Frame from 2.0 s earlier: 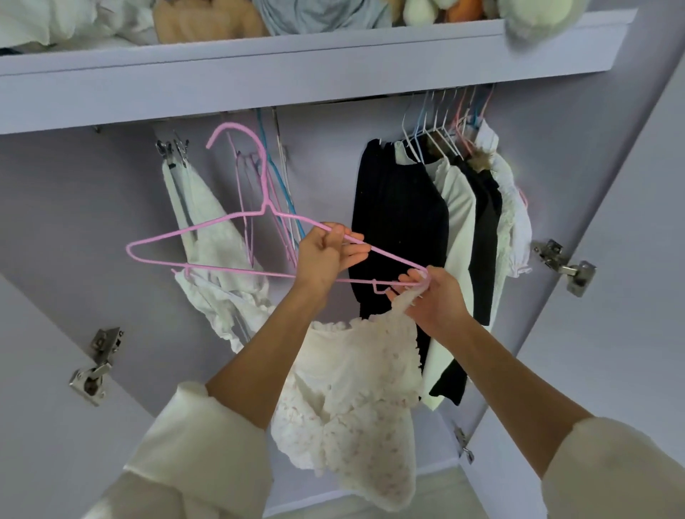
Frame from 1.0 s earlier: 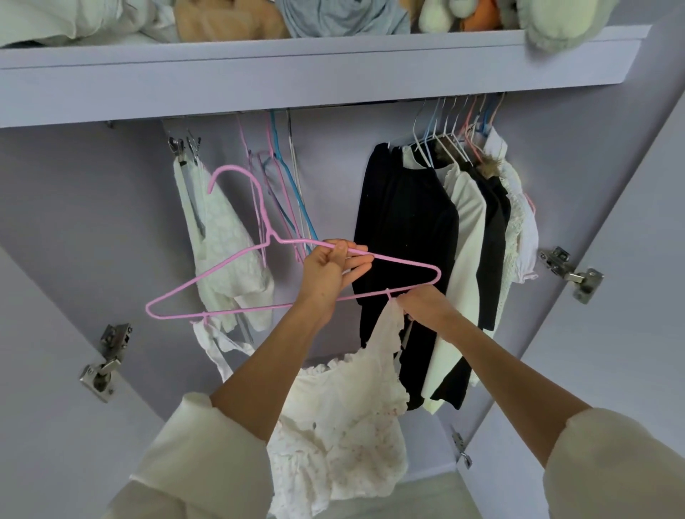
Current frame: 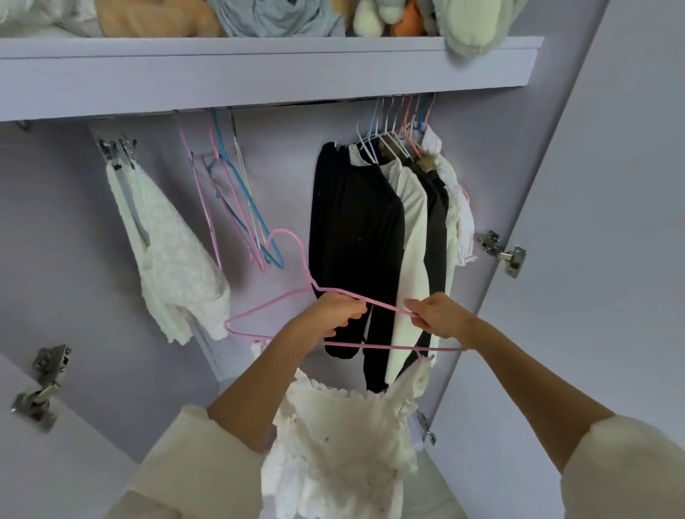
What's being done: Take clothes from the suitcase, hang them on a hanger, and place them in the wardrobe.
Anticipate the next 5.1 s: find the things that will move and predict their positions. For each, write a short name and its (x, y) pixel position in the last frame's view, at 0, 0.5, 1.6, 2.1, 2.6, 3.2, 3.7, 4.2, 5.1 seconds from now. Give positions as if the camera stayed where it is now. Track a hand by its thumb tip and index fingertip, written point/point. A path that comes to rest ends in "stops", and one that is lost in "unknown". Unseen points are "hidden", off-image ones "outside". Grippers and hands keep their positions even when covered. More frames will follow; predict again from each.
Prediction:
pink plastic hanger: (326, 316) (346, 248) (350, 187) (359, 185) stops
white floral camisole: (342, 449) (389, 416) (320, 304) (343, 310) (343, 351) stops
left hand: (363, 303)/(365, 310) (321, 248)/(320, 235) (256, 127)/(244, 56) (256, 144)/(247, 71) (258, 338)/(242, 291) outside outside outside outside
right hand: (406, 299)/(421, 325) (401, 264)/(400, 280) (369, 192)/(361, 196) (390, 218)/(385, 211) (358, 315)/(346, 303) outside outside outside outside

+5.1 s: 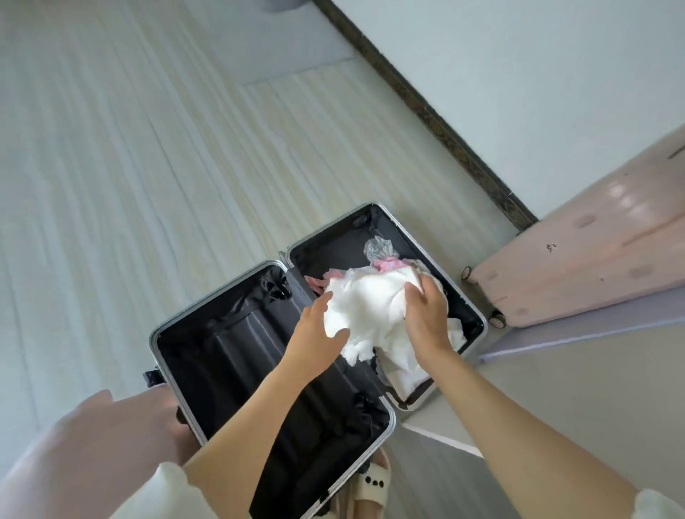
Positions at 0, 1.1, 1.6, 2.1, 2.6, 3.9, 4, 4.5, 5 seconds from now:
white ruffled garment with ties: (369, 308) hidden hidden hidden outside outside outside outside hidden

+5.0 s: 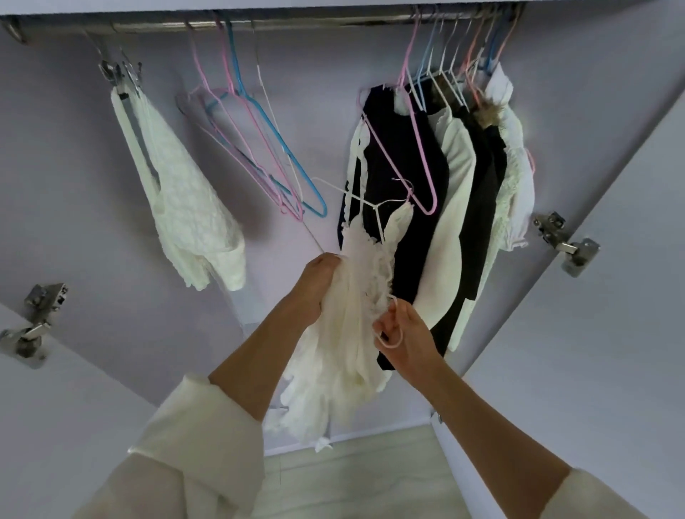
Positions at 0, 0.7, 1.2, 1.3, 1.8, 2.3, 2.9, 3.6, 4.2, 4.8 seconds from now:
white ruffled garment with ties: (334, 348) (321, 397) (275, 396) (272, 396) (254, 396) (244, 419) (254, 359) (297, 349) (297, 329) (307, 332)
cream hanger with metal hook: (359, 246) (365, 327) (359, 285) (358, 269) (340, 219) (326, 240) (290, 235) (324, 290) (331, 289) (332, 281)
left hand: (335, 259)/(346, 261) (333, 332)/(343, 343) (270, 317)/(270, 327) (269, 316)/(272, 324) (248, 317)/(250, 316) (231, 321)/(235, 311) (234, 282)/(231, 269) (199, 327)/(210, 315) (207, 286)/(217, 275) (251, 297)/(251, 296)
right hand: (391, 304)/(392, 314) (400, 274)/(389, 294) (379, 325)/(380, 327) (373, 308)/(376, 312) (377, 248)/(372, 253) (356, 274)/(353, 276) (342, 256)/(330, 267) (366, 257)/(361, 277) (339, 274)/(344, 295) (347, 253)/(330, 261)

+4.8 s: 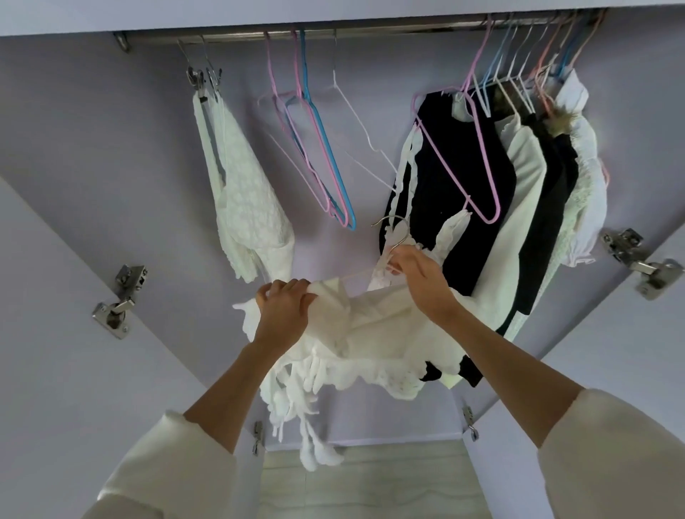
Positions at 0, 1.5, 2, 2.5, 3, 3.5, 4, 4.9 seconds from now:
white ruffled garment with ties: (353, 332) (455, 259) (449, 173) (444, 176) (447, 170) stops
cream hanger with metal hook: (385, 284) (429, 183) (458, 77) (459, 89) (454, 83) stops
left hand: (305, 292)/(304, 292) (374, 205)/(371, 175) (362, 99)/(372, 28) (363, 75)/outside (355, 105)/(369, 10) (285, 328)/(274, 271) outside outside
right hand: (403, 256)/(386, 263) (509, 211)/(506, 218) (519, 130)/(522, 125) (495, 151)/(500, 139) (481, 182)/(497, 148) (395, 320)/(394, 294) outside outside

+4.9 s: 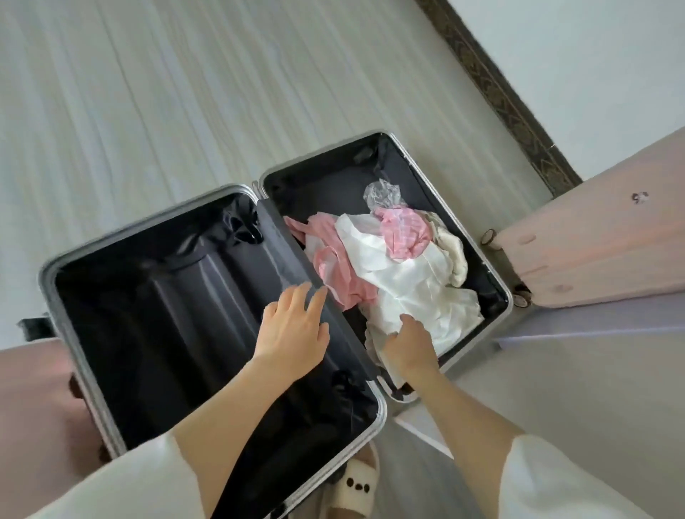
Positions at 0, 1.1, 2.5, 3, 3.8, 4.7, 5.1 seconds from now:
white pleated skirt: (412, 289) (468, 226) hidden hidden hidden hidden hidden
left hand: (328, 315)/(324, 277) (349, 198)/(342, 180) unknown
right hand: (394, 331)/(403, 317) (559, 262)/(561, 195) unknown

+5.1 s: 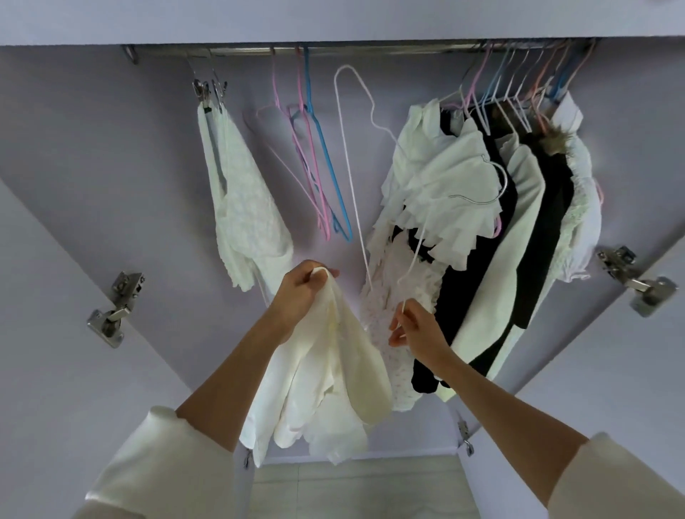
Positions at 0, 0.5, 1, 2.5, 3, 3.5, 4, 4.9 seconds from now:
white pleated skirt: (321, 375) (382, 408) (330, 431) (301, 345) (294, 361) (299, 370) (268, 352) (355, 371)
thin white hanger: (391, 198) (434, 217) (415, 244) (347, 280) (339, 301) (342, 297) (321, 296) (345, 299)
left hand: (323, 270)/(332, 277) (392, 296)/(396, 304) (358, 330)/(363, 339) (296, 247)/(277, 250) (206, 268)/(221, 268) (230, 278)/(244, 271) (212, 214)/(229, 224) (282, 312)/(277, 293)
right hand: (404, 316)/(398, 322) (415, 332)/(413, 324) (431, 276)/(439, 282) (381, 301)/(375, 305) (383, 299)/(375, 309) (392, 305)/(384, 307) (365, 320)/(359, 323) (357, 279)/(359, 293)

